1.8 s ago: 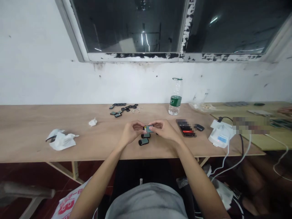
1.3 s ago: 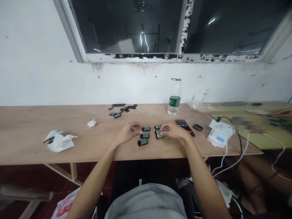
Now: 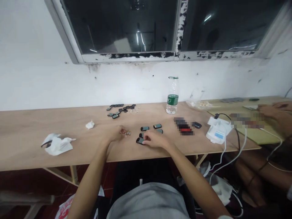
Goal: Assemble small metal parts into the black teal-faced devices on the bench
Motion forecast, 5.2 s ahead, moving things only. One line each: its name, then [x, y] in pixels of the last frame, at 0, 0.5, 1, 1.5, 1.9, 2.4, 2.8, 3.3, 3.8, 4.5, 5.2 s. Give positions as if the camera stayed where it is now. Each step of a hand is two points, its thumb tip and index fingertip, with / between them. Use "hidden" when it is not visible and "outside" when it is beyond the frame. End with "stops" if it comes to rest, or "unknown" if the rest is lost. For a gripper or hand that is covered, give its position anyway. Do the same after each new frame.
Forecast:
black teal-faced device: [141, 141] [141, 142] [142, 135] [143, 129] [144, 129] [144, 134] [144, 145] stops
black teal-faced device: [142, 135] [142, 135] [142, 135] [142, 135] [142, 135] [142, 135] [142, 135] [143, 136] [143, 136] [144, 130] [145, 129]
small metal part: [125, 134] [125, 134] [126, 132] [139, 129] [139, 129] hidden hidden hidden hidden hidden hidden
small metal part: hidden hidden [128, 133] hidden hidden hidden hidden hidden [127, 133] [129, 131] [141, 129]
left hand: [127, 137]/[128, 133] [127, 137]/[127, 133] [128, 133]/[126, 131] [140, 130]/[141, 129] [141, 130]/[140, 129] [138, 129]/[137, 126] [136, 131]/[135, 129] [131, 135]/[131, 130] [127, 136]/[129, 133] [132, 131]/[131, 129] [143, 129]/[144, 128]
right hand: [143, 143]/[146, 143] [143, 146]/[142, 140] [144, 136]/[141, 133] [143, 128]/[142, 126] [143, 129]/[142, 127] [145, 134]/[145, 132] [145, 144]/[146, 143] [146, 134]/[144, 134] [145, 135]/[147, 138] [146, 131]/[146, 129] [146, 127]/[146, 127]

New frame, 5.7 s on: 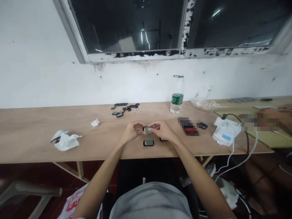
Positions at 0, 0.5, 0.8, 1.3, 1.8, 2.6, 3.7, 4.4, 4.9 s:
small metal part: [133, 132] [133, 132] [133, 132] hidden hidden [146, 126] hidden hidden hidden
left hand: [147, 133]/[146, 127] [152, 148]/[154, 143] [151, 146]/[154, 143] [140, 133]/[143, 132] unknown
right hand: [149, 130]/[147, 128] [152, 131]/[150, 133] [152, 132]/[149, 135] [152, 131]/[147, 128] [155, 130]/[152, 130] [149, 126]/[148, 124] [152, 128]/[151, 128] [154, 128]/[148, 127] [167, 132]/[162, 132]

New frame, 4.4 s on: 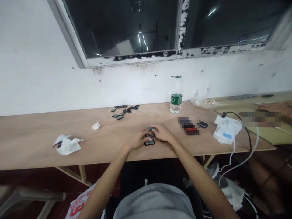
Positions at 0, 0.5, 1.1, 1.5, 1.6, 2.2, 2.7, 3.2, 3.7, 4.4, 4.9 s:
black teal-faced device: [165, 139] [165, 139] [165, 139] [165, 139] [166, 139] [165, 138] [164, 138] [165, 138] [166, 138] [157, 131] [156, 129]
left hand: [152, 138]/[153, 136] [151, 139]/[153, 134] [152, 144]/[152, 142] [152, 144]/[153, 143] [152, 144]/[153, 142] [152, 143]/[155, 140] [153, 142]/[155, 139] [149, 135]/[152, 135] [152, 140]/[154, 138] [151, 133]/[155, 128] [146, 132]/[154, 127]
right hand: [154, 129]/[149, 128] [167, 132]/[162, 133] [167, 136]/[165, 137] [169, 142]/[167, 141] [168, 141]/[167, 140] [166, 142]/[164, 138] [165, 141]/[165, 136] [168, 142]/[166, 138] [168, 144]/[166, 137] [157, 130]/[157, 129] [154, 128]/[156, 127]

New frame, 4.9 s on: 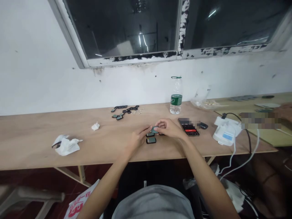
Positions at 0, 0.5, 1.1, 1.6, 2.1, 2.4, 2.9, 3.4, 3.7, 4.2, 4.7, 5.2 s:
black teal-faced device: [155, 130] [155, 130] [165, 139] hidden hidden hidden [163, 141] stops
black teal-faced device: [151, 140] [151, 140] [151, 140] [151, 140] [151, 141] [151, 141] [148, 133] [150, 128] [149, 128] [150, 136] [152, 144] [152, 144]
small metal part: [151, 131] [151, 131] [136, 133] stops
small metal part: hidden hidden hidden hidden hidden hidden [144, 133] [146, 128] [146, 128] [138, 132] [132, 134] hidden
left hand: [145, 132]/[153, 127] [148, 133]/[153, 128] [136, 135]/[139, 129] [135, 130]/[138, 130] [131, 132]/[135, 130] [131, 133]/[135, 130] [143, 132]/[145, 131] [142, 130]/[148, 128] [142, 130]/[148, 127] [134, 124]/[137, 124] [136, 136]/[136, 132] [137, 137]/[139, 133]
right hand: [154, 129]/[155, 128] [154, 129]/[155, 128] [165, 141]/[167, 136] [154, 139]/[155, 140] [153, 144]/[155, 139] [153, 144]/[152, 139] [149, 133]/[149, 133] [148, 128]/[150, 127] [149, 127]/[151, 127] [150, 136]/[150, 134] [152, 142]/[153, 141] [153, 136]/[151, 137]

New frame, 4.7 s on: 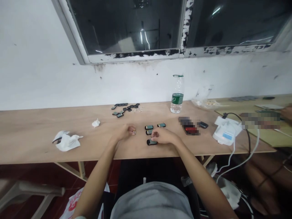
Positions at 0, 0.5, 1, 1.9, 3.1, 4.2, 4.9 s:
small metal part: hidden hidden hidden [146, 128] [132, 126] [132, 132] [132, 132]
left hand: [136, 134]/[136, 129] [137, 135]/[139, 131] [138, 134]/[138, 133] [145, 130]/[149, 128] [133, 126]/[134, 124] [135, 126]/[136, 127] [152, 138]/[155, 136]
right hand: [153, 140]/[153, 139] [154, 134]/[151, 135] [154, 135]/[151, 132] [150, 128]/[149, 126] [152, 131]/[151, 129] [166, 132]/[164, 133] [165, 133]/[164, 132]

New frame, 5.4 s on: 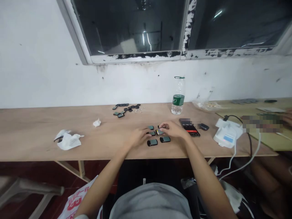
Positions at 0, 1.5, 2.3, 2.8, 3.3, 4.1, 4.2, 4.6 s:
black teal-faced device: [160, 127] [160, 127] [160, 127] [162, 127] [167, 127] [152, 127] stops
black teal-faced device: [160, 131] [153, 127] [162, 133] stops
left hand: [151, 135]/[154, 133] [148, 130]/[152, 127] [130, 134]/[132, 129] [132, 131]/[133, 130] [129, 129]/[131, 129] [146, 129]/[150, 125] stops
right hand: [160, 129]/[159, 130] [153, 126]/[152, 126] [163, 132]/[164, 132] [168, 130]/[160, 128] [166, 129]/[166, 126] [151, 127]/[152, 125] stops

